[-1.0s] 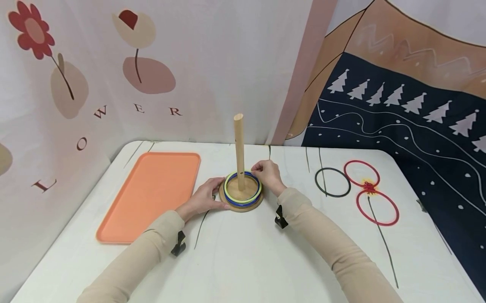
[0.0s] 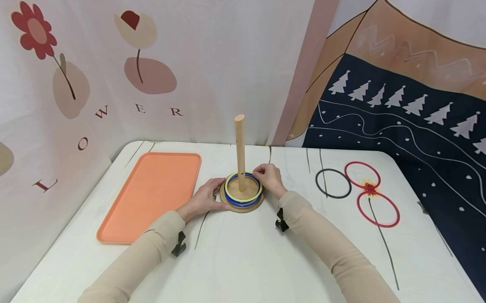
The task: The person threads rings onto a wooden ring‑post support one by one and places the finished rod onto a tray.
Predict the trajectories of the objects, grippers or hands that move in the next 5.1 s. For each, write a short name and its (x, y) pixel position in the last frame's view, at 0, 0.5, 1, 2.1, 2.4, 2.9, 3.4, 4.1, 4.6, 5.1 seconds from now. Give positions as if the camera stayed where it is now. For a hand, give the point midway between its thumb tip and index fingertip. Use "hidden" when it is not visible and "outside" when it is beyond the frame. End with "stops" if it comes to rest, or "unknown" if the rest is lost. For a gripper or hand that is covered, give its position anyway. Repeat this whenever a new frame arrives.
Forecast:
right hand: (247, 174) (248, 171) (256, 166) (337, 170) (343, 175) (344, 180) stops

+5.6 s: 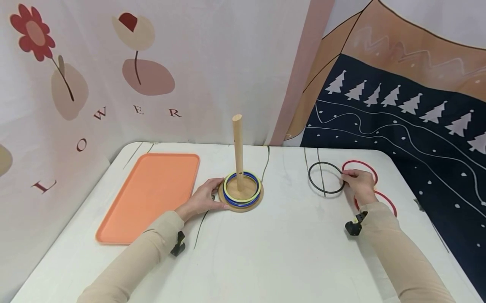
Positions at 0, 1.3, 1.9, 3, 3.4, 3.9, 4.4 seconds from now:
black ring: (327, 178) (255, 128) (245, 167) (243, 184) stops
right hand: (337, 175) (266, 121) (253, 157) (248, 172) stops

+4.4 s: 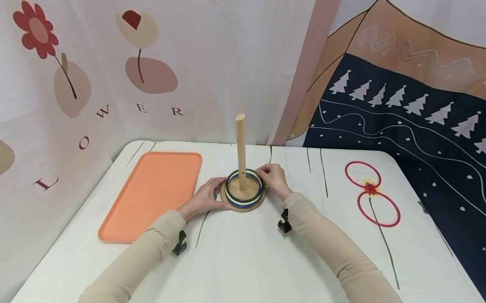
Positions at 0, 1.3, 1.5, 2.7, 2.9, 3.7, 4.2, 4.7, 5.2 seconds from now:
red ring: (379, 210) (379, 210) (379, 210) (379, 210) (381, 208) (380, 207) (380, 207) (362, 183) (323, 151)
right hand: (250, 172) (343, 167) (363, 172) (392, 203) (391, 204) (391, 207) (392, 205) (372, 178) (330, 142)

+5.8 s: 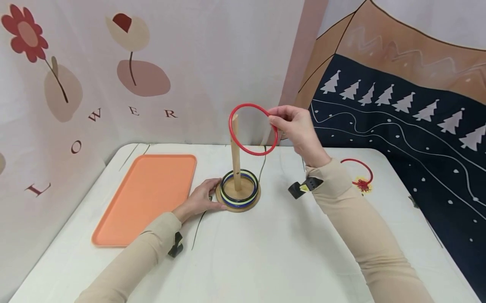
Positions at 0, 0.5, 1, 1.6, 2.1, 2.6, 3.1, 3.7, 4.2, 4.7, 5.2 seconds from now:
red ring: (253, 130) (241, 164) (240, 182) stops
right hand: (262, 116) (247, 150) (244, 168) (243, 170) (244, 171) (247, 165) (286, 153) (354, 157) (369, 170) (367, 175) (368, 177)

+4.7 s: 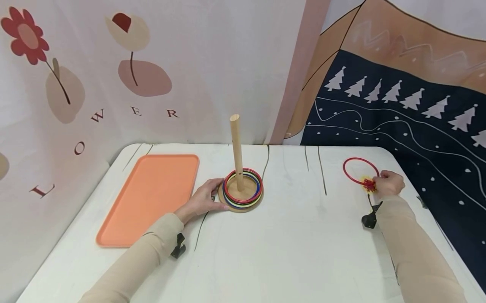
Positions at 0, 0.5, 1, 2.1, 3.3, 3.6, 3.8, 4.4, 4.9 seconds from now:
red ring: (361, 171) (360, 172) (361, 172) (298, 130) (242, 170) (242, 178) (243, 180) (242, 182) (243, 183)
right hand: (374, 175) (374, 177) (374, 177) (308, 128) (250, 158) (249, 166) (250, 169) stops

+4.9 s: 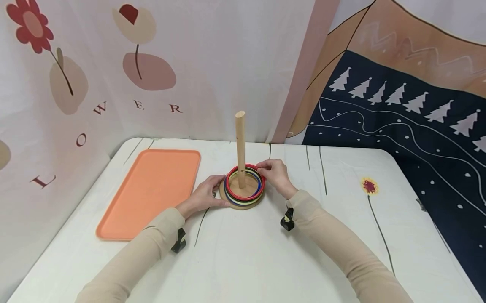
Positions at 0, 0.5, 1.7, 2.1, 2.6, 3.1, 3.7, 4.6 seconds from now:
left hand: (222, 190) (221, 190) (221, 190) (221, 190) (217, 189) (185, 179) (126, 177) (118, 196)
right hand: (250, 169) (250, 169) (251, 167) (252, 163) (244, 155) (236, 159) (234, 161) (239, 159)

